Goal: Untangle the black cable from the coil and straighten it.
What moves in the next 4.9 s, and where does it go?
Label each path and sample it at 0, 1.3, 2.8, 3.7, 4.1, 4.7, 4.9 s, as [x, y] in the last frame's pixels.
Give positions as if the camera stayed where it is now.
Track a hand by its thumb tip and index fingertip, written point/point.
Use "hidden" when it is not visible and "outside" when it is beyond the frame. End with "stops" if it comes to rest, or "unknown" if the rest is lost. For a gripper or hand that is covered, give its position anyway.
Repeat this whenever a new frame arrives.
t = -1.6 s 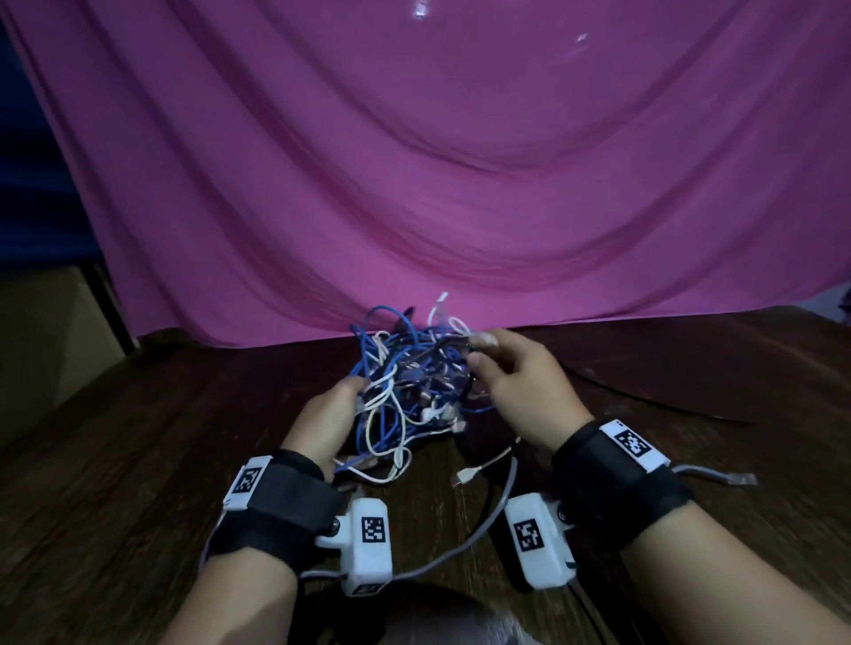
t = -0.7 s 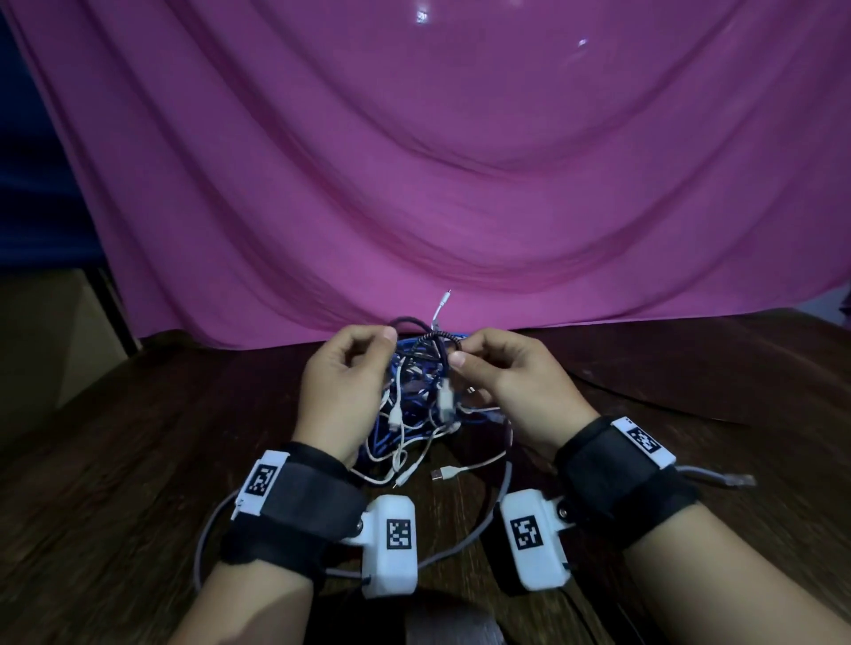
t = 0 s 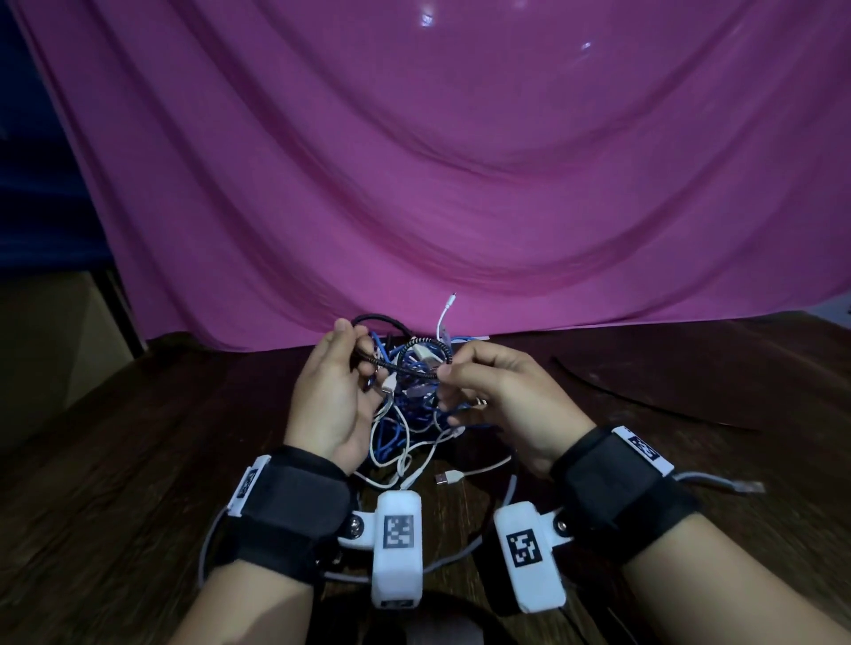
tangled bundle of blue and white cables: [412, 399] [427, 404] [394, 396] [389, 394] [380, 394] stops
black braided cable: [396, 348] [490, 385] [435, 368] [471, 267] [551, 237] [569, 275] [581, 295]
white USB cable: [399, 432] [414, 425] [399, 396] [389, 388] [386, 388] stops
left hand: [348, 320]/[364, 330] [375, 385]/[390, 398] [407, 395]/[420, 381] [374, 389]/[384, 386] [357, 392]/[370, 389] [354, 395]/[366, 389] [352, 388]/[360, 384]
right hand: [437, 375]/[455, 383] [523, 368]/[520, 376] [423, 355]/[431, 360] [484, 289]/[456, 282] [572, 251]/[582, 251] [587, 245]/[609, 200] [590, 251]/[589, 233]

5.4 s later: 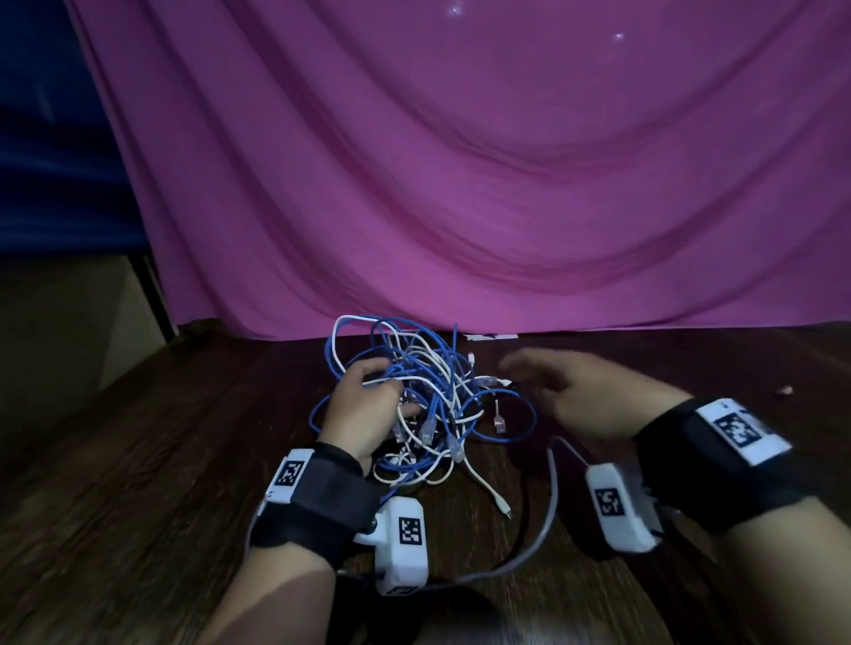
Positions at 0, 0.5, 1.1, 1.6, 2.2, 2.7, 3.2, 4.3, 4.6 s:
tangled bundle of blue and white cables: [419, 392] [434, 387] [437, 370] [450, 377] [444, 380] [448, 390] [454, 413] stops
black braided cable: [589, 343] [557, 385] [535, 383] [506, 379] [429, 374] [374, 303] [456, 339] [469, 343] [480, 329]
white USB cable: [428, 386] [441, 390] [442, 372] [457, 379] [436, 330] [451, 359] [471, 378] stops
left hand: [397, 381]/[397, 362] [390, 390]/[404, 346] [445, 398]/[443, 388] [460, 406]/[457, 389] [436, 379]/[438, 372] [350, 321]/[353, 322] [437, 338]/[446, 334] [438, 348]/[447, 357] [421, 339]/[415, 356]
right hand: [534, 394]/[499, 376] [513, 392]/[540, 404] [505, 356]/[511, 384] [498, 369]/[511, 377] [437, 410]/[431, 358] [477, 379]/[476, 365] [466, 344]/[470, 344] [489, 339]/[495, 346] [513, 320]/[519, 331]

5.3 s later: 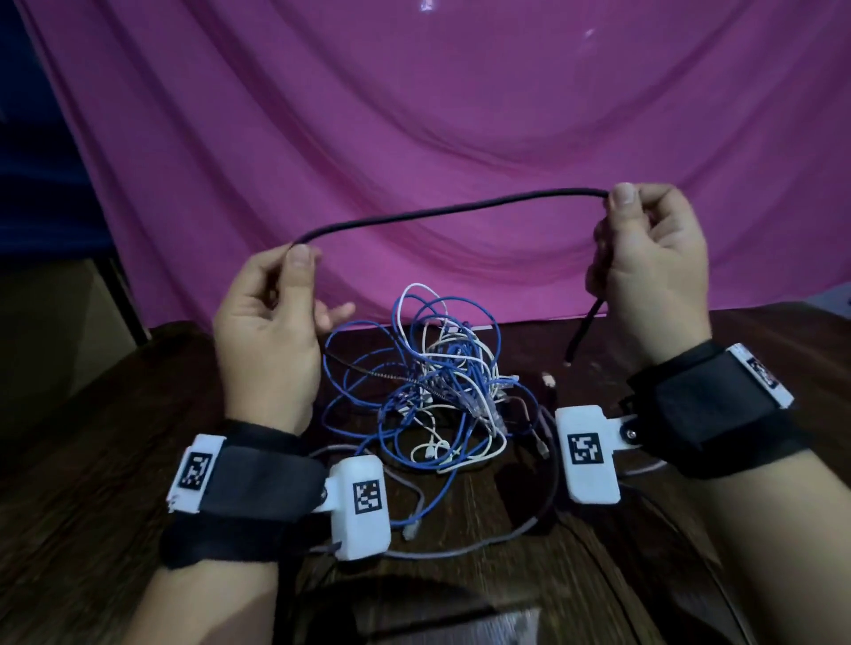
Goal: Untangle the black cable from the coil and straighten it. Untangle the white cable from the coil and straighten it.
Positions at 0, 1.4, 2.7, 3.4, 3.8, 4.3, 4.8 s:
tangled bundle of blue and white cables: [436, 380] [436, 380] [436, 380] [436, 380] [426, 391] [430, 359] [421, 362]
black braided cable: [452, 209] [407, 410] [447, 530] [445, 523] stops
white USB cable: [445, 362] [445, 362] [445, 362] [445, 362] [428, 412] [427, 360] [426, 356]
grey ethernet cable: [485, 541] [485, 541] [419, 511] [416, 633] [442, 602] [510, 539] [510, 539]
left hand: [298, 253]/[307, 254] [139, 274]/[162, 282] [218, 563]/[201, 548] [356, 489]/[318, 473] [428, 342]/[412, 423] [406, 378]/[416, 374] [396, 335]/[386, 329]
right hand: [623, 189]/[621, 205] [650, 386]/[668, 406] [674, 481]/[676, 452] [499, 509]/[503, 477] [516, 463]/[506, 462] [496, 403]/[492, 396] [463, 365]/[480, 382]

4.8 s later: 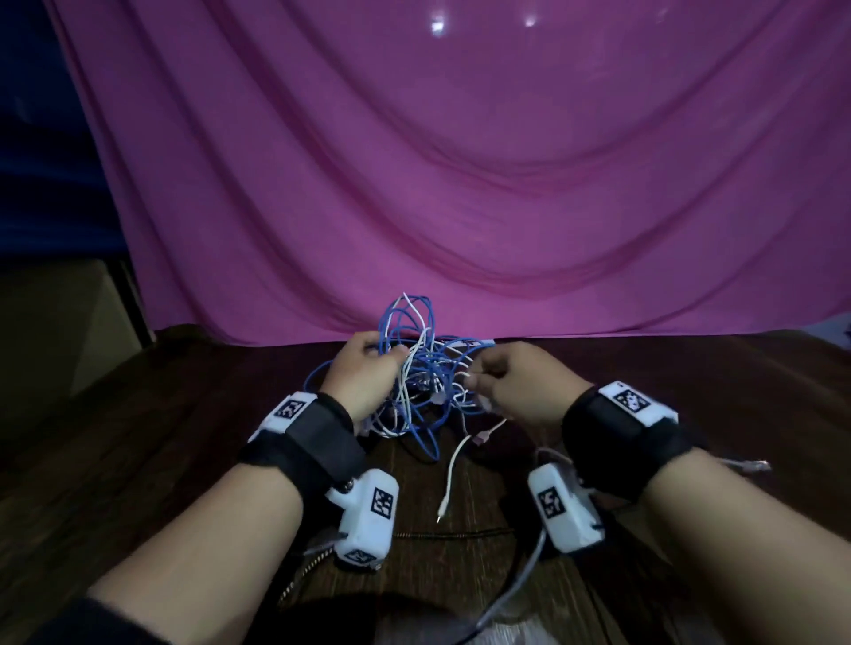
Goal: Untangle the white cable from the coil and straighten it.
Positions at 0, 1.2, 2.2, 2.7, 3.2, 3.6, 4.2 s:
tangled bundle of blue and white cables: [425, 375] [402, 329] [448, 383] [468, 394] [435, 384] [445, 415] [447, 418]
white USB cable: [432, 370] [486, 333] [464, 347] [456, 302] [335, 325] [411, 375] [409, 368]
left hand: [401, 348]/[391, 342] [372, 336]/[384, 348] [402, 310]/[404, 302] [460, 352]/[461, 344] [346, 332]/[368, 335] [422, 378]/[424, 398] [416, 361]/[423, 384]
right hand: [465, 379]/[482, 397] [522, 350]/[523, 360] [486, 330]/[471, 346] [472, 305]/[449, 311] [497, 335]/[501, 323] [484, 357]/[479, 379] [502, 396]/[494, 400]

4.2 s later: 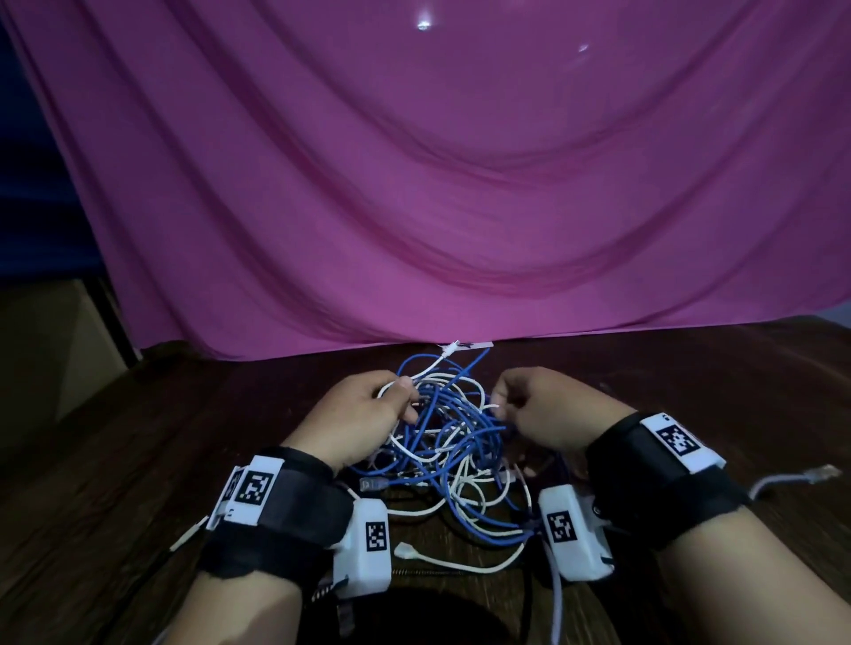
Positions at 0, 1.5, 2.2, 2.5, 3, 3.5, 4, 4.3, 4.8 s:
tangled bundle of blue and white cables: [445, 436] [447, 435] [465, 423] [473, 421] [435, 375] [433, 390] [438, 398] [437, 379] [427, 410]
white USB cable: [402, 383] [398, 298] [565, 284] [548, 300] [434, 307] [414, 338] [423, 341] [372, 294] [418, 306]
left hand: [409, 374]/[419, 399] [386, 257]/[404, 253] [421, 390]/[427, 374] [440, 395]/[432, 407] [378, 354]/[374, 356] [428, 385]/[431, 382] [433, 376]/[440, 371] [362, 318]/[368, 313] [416, 308]/[428, 310]
right hand: [505, 407]/[496, 413] [421, 364]/[415, 359] [543, 256]/[513, 264] [550, 282]/[516, 264] [505, 276]/[499, 279] [436, 380]/[439, 390] [440, 385]/[433, 374] [465, 351]/[477, 324] [415, 383]/[411, 380]

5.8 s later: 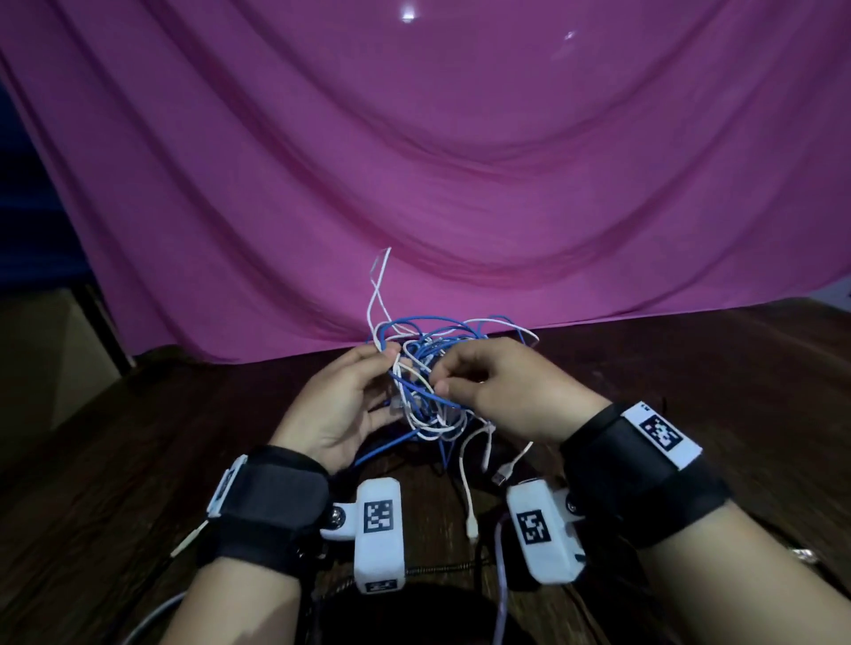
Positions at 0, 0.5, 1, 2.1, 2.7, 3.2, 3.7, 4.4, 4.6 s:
tangled bundle of blue and white cables: [432, 376] [435, 380] [432, 384] [451, 398] [462, 405] [448, 397] [478, 399] [473, 414] [464, 407]
white USB cable: [392, 348] [397, 346] [399, 351] [432, 354] [466, 338] [466, 311] [482, 309] [471, 353] [456, 353]
left hand: [401, 351]/[403, 350] [400, 344]/[418, 348] [393, 344]/[412, 346] [423, 361]/[422, 366] [448, 364]/[428, 386] [397, 333]/[398, 344] [475, 436]/[465, 411] [456, 400]/[459, 388] [440, 372]/[451, 376]
right hand: [438, 386]/[438, 388] [440, 389]/[447, 398] [446, 355]/[443, 372] [475, 328]/[467, 322] [490, 332]/[498, 341] [489, 295]/[493, 298] [501, 285]/[490, 278] [488, 343]/[473, 342] [470, 346]/[457, 312]

